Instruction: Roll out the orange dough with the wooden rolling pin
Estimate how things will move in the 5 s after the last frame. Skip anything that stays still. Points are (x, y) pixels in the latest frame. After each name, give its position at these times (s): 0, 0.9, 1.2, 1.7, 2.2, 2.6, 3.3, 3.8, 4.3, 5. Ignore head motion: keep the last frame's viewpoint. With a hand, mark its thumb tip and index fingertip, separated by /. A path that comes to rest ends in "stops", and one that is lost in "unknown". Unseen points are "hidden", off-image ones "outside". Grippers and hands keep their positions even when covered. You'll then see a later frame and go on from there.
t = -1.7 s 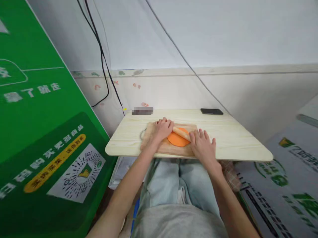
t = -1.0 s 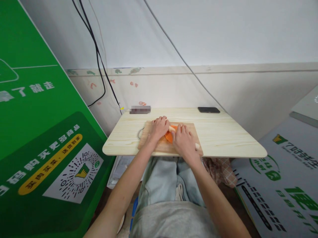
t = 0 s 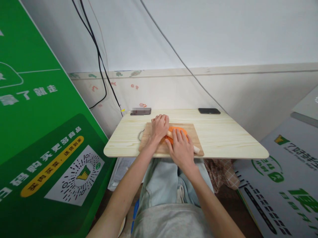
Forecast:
wooden rolling pin: (176, 138) (177, 135) (175, 128) (177, 133) (177, 135) (177, 135) (177, 133) (176, 127) (177, 130) (176, 132)
right hand: (167, 139)/(171, 129) (171, 132)/(175, 129) (178, 125)/(179, 124) (172, 131)/(175, 130) (172, 133)/(176, 132) (172, 132)/(175, 129) (174, 131)/(177, 125) (179, 124)/(179, 123) (178, 127)/(181, 123) (177, 129)/(179, 126)

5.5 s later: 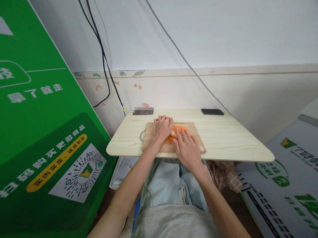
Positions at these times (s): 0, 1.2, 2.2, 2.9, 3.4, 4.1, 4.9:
right hand: (175, 138)/(176, 129) (183, 127)/(184, 123) (180, 132)/(183, 127) (183, 130)/(183, 128) (180, 136)/(181, 129) (181, 137)/(182, 128) (177, 130)/(177, 124)

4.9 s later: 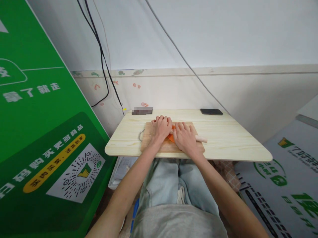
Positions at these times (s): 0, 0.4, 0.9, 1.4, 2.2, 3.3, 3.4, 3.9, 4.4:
right hand: (176, 129)/(176, 124) (177, 123)/(178, 122) (176, 123)/(179, 120) (174, 130)/(174, 127) (176, 126)/(177, 128) (175, 129)/(176, 129) (175, 133)/(176, 127) (178, 126)/(180, 126) (179, 123)/(180, 126)

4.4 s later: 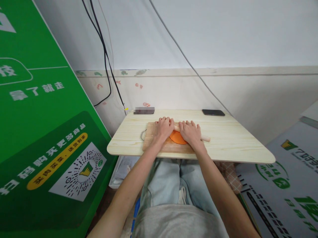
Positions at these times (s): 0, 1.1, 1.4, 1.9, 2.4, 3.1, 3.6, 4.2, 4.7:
right hand: (181, 123)/(182, 126) (178, 135)/(181, 125) (181, 124)/(183, 118) (179, 129)/(182, 127) (177, 129)/(179, 122) (178, 126)/(181, 120) (179, 122)/(182, 122) (179, 124)/(181, 122) (176, 136)/(177, 128)

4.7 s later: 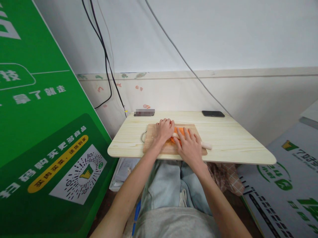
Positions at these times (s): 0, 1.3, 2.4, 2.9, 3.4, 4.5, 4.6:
wooden rolling pin: (183, 138) (183, 136) (183, 131) (184, 137) (183, 135) (182, 131) (182, 130)
right hand: (176, 137)/(177, 129) (178, 133)/(180, 128) (181, 125)/(181, 126) (178, 133)/(177, 130) (175, 131)/(175, 128) (176, 124)/(176, 126) (176, 125)/(176, 126)

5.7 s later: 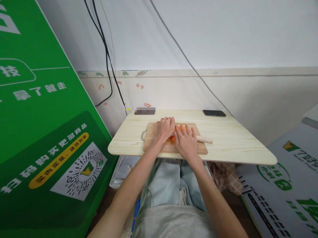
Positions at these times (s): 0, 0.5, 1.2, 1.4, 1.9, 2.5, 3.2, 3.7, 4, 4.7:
wooden rolling pin: (184, 136) (183, 133) (183, 132) (184, 136) (183, 132) (181, 132) (175, 132) (173, 131) (172, 134) (172, 133)
left hand: (171, 118)/(172, 124) (172, 118)/(172, 124) (171, 118)/(172, 123) (171, 119)/(172, 124) (171, 122)/(172, 125) (170, 122)/(170, 125) (170, 122)/(171, 125) (176, 125)/(176, 124) (175, 130)/(175, 123) (176, 127)/(175, 119)
right hand: (175, 133)/(175, 127) (175, 128)/(175, 128) (175, 125)/(175, 123) (174, 133)/(176, 124) (186, 130)/(184, 125) (194, 133)/(189, 129) (187, 133)/(183, 129) (189, 130)/(186, 122) (196, 127)/(189, 130) (193, 132)/(192, 125)

